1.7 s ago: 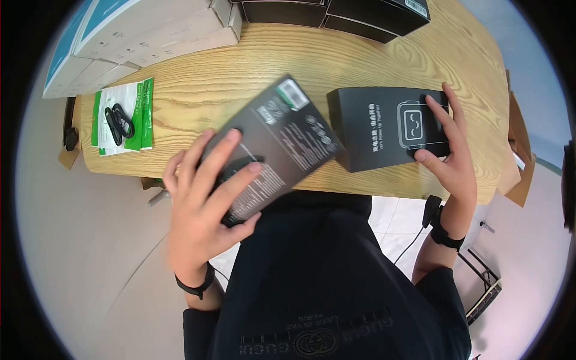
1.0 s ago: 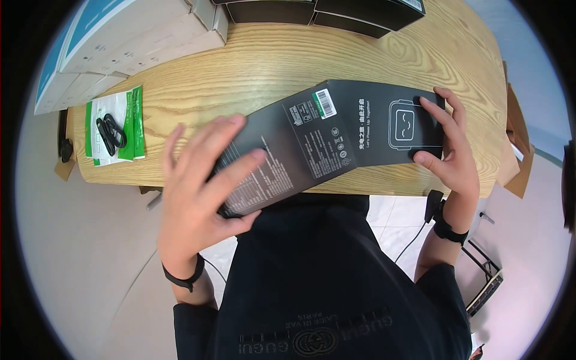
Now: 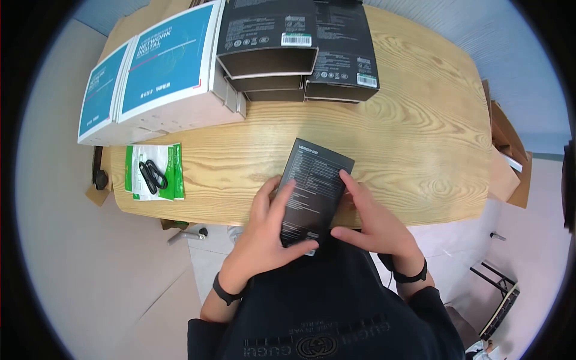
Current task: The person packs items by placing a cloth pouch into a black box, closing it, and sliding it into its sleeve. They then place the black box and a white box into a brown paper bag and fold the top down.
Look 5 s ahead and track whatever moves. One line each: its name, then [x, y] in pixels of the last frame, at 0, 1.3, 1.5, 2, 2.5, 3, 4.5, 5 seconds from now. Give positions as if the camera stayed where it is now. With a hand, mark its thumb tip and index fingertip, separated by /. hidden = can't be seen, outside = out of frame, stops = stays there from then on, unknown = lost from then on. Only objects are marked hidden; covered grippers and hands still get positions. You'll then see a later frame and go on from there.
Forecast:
black printed box sleeve: [312, 193] [388, 42] [358, 26] [355, 28] stops
left hand: [308, 240]/[288, 179] [321, 190]/[325, 137] [300, 211]/[302, 178] [262, 240]/[261, 229] [294, 225]/[297, 217] [240, 219]/[241, 210] [251, 260]/[245, 252] [244, 252]/[236, 244]
right hand: [334, 232]/[344, 171] [428, 51]/[419, 34] [386, 46]/[397, 24] [473, 86]/[456, 69] [380, 257]/[374, 250] [357, 231]/[355, 219] [323, 284]/[294, 275] [329, 273]/[309, 260]

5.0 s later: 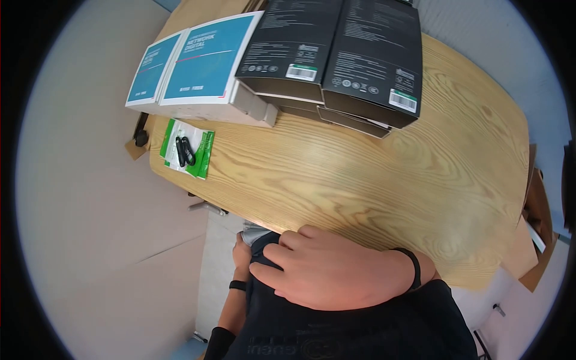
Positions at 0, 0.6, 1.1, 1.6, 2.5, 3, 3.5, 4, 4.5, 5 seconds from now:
brown paper bag: hidden hidden hidden hidden hidden [287, 206] [261, 274] [327, 306] [356, 298] [365, 277]
left hand: [250, 241]/[245, 231] [231, 241]/[232, 231] [163, 18]/[162, 15] [193, 20]/[194, 18] unknown
right hand: [285, 287]/[271, 269] [296, 267]/[277, 245] [323, 236]/[320, 219] [338, 213]/[341, 191] [341, 228]/[328, 185] [389, 239]/[351, 119] [361, 253]/[346, 228] [403, 278]/[394, 247] [421, 267]/[471, 223] [449, 309]/[488, 266]

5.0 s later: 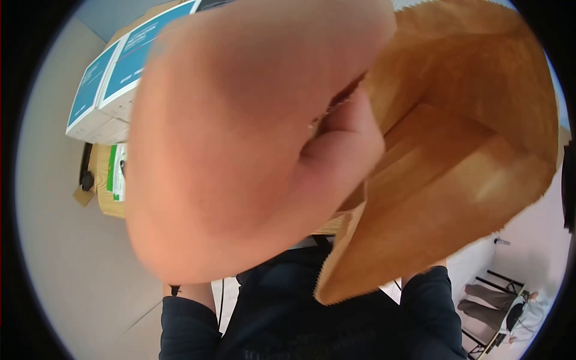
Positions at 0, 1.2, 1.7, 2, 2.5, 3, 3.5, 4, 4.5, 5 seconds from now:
brown paper bag: [445, 148] [426, 163] [487, 184] [507, 122] [499, 91] [498, 185] [467, 243] [459, 264] [546, 235] [444, 173]
left hand: [308, 97]/[309, 104] [310, 102]/[343, 69] [320, 76]/[347, 35] [362, 47]/[388, 6] [389, 14]/outside [383, 93]/[393, 35] [376, 140]/[393, 83] [368, 173]/[391, 118] [361, 194]/[390, 143] [346, 208]/[372, 200]

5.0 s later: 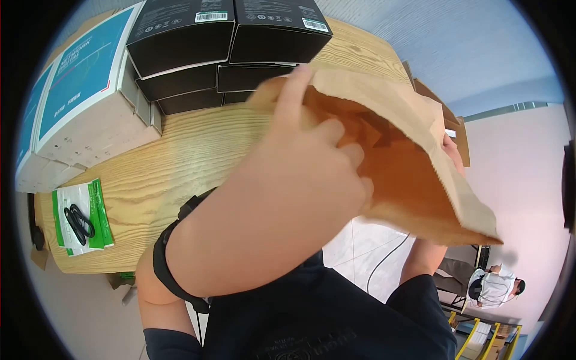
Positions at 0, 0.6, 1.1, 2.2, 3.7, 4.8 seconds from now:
brown paper bag: [396, 148] [411, 140] [397, 144] [398, 125] [389, 123] [402, 133]
white and blue radio box: [85, 70] [85, 70] [85, 70] [85, 70] [85, 70] [90, 128]
left hand: [326, 196]/[348, 183] [314, 207]/[324, 207] [327, 207]/[354, 180] [386, 222]/[332, 193] [306, 183]/[318, 148] [80, 217]/[66, 157]
right hand: [433, 139]/[426, 129] [459, 118]/[452, 116] [456, 109]/[446, 103] [453, 150]/[447, 111] [451, 146]/[457, 131] [301, 172]/[285, 128]

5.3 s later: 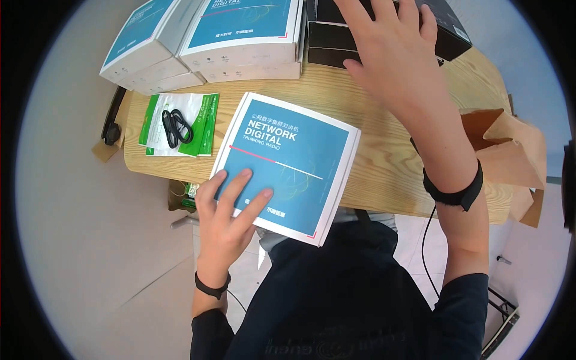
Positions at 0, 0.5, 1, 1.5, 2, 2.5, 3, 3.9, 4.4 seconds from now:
brown paper bag: [504, 151] [504, 151] [504, 151] [504, 151] [504, 151] [504, 151] [504, 151] [504, 151] [506, 163]
white and blue radio box: [284, 166] [285, 158] [247, 150] [288, 158] [292, 162] [298, 165] [327, 147] [372, 144] [410, 173]
black UGREEN sleeved box: [347, 11] [351, 13] [318, 135] [287, 161] [279, 174] [292, 194] [312, 204] [351, 184] [367, 229]
left hand: [250, 211]/[268, 192] [258, 202]/[272, 184] [288, 219]/[224, 190] [248, 247]/[223, 183] [217, 225]/[208, 182] [226, 240]/[242, 208] [215, 218]/[250, 185] [264, 165]/[298, 153] [291, 173]/[334, 169]
right hand: [359, 45]/outside [370, 21]/outside [319, 223]/[291, 221] [336, 140]/[363, 90] [369, 153]/[367, 105] [355, 203]/[358, 159] [418, 242]/[428, 188] [473, 213]/[480, 197] [517, 160]/[509, 136]

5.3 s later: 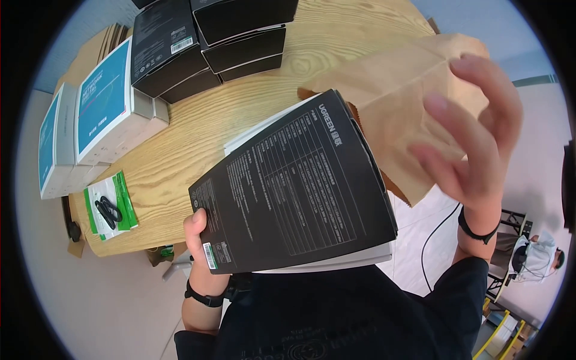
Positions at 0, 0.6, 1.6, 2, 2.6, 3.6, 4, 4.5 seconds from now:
brown paper bag: [405, 108] [407, 117] [384, 115] [383, 115] [403, 124] [416, 124] [420, 127] [427, 127]
white and blue radio box: [301, 184] [283, 182] [213, 177] [207, 170] [209, 164] [213, 166] stops
black UGREEN sleeved box: [292, 193] [264, 181] [207, 196] [206, 201] [214, 202] [211, 204] [209, 205] [204, 206]
left hand: [188, 205]/[221, 184] [164, 214]/[193, 197] [131, 239]/[148, 212] [130, 239]/[147, 213] [130, 239]/[152, 213] [129, 245]/[151, 216] [130, 247]/[147, 217] [129, 247]/[147, 219]
right hand: [410, 144]/[429, 95] [390, 213]/[396, 196] [344, 135]/[330, 138] [346, 124]/[322, 126] [331, 127]/[319, 129] [376, 133]/[366, 138] [388, 137]/[384, 145] [390, 145]/[395, 149]

